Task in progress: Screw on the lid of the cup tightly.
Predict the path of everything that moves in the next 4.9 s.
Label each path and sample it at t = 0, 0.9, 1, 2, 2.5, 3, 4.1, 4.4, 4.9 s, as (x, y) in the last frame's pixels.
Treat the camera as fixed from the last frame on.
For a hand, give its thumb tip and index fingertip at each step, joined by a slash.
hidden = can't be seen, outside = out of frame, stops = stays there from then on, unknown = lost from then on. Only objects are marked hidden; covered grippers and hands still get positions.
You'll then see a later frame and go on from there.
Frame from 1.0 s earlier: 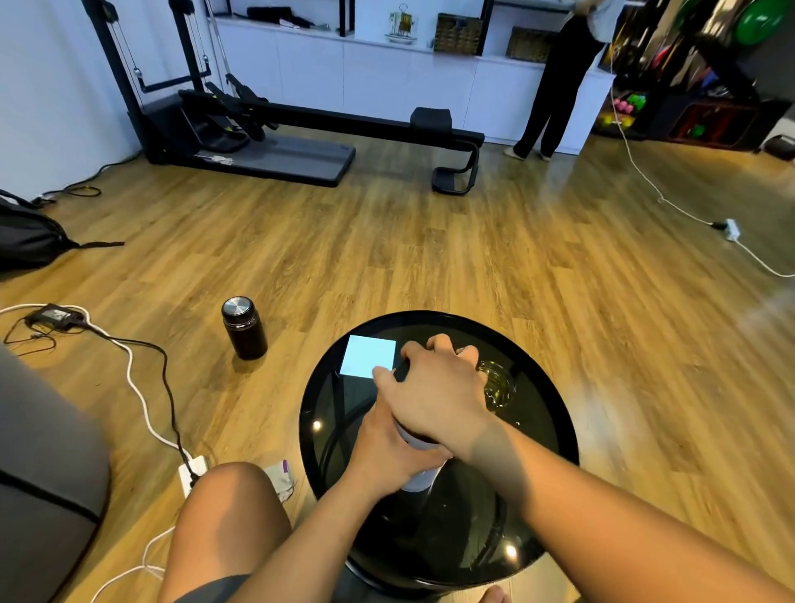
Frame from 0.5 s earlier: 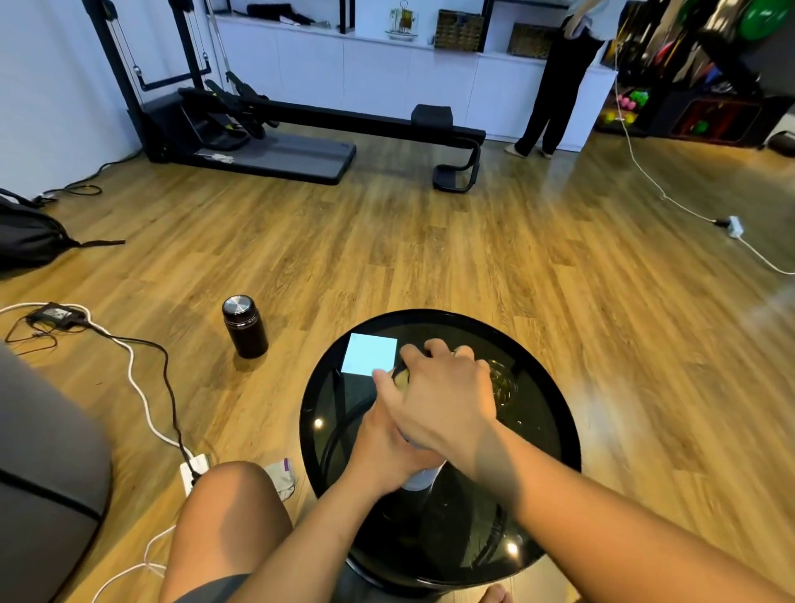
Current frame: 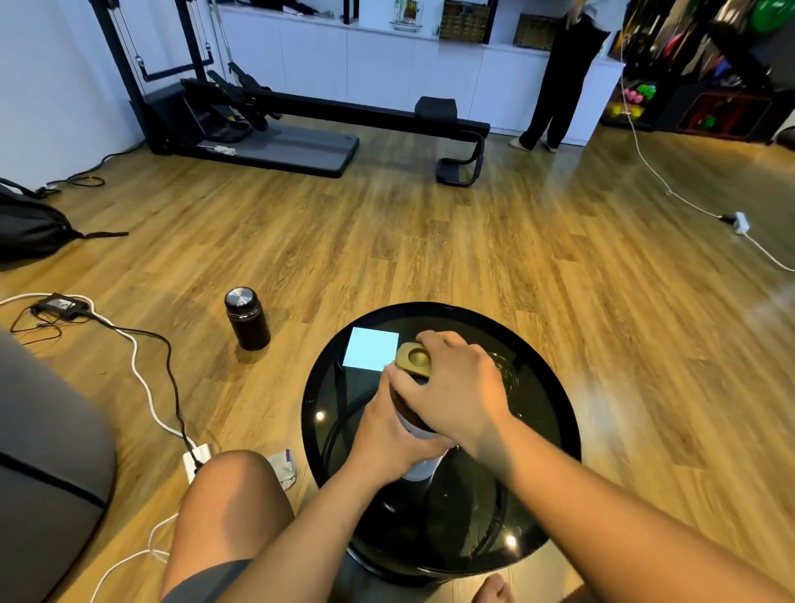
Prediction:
left hand: (457, 441)/(414, 373) (450, 440)/(405, 365) (452, 441)/(411, 372) (458, 440)/(417, 383) (453, 445)/(416, 390) (456, 438)/(415, 385) (454, 439)/(415, 382) stops
right hand: (386, 365)/(419, 336) (383, 401)/(380, 360) (387, 392)/(394, 361) (396, 404)/(390, 344) (395, 389)/(391, 346) (389, 371)/(405, 336) (391, 362)/(415, 335) stops

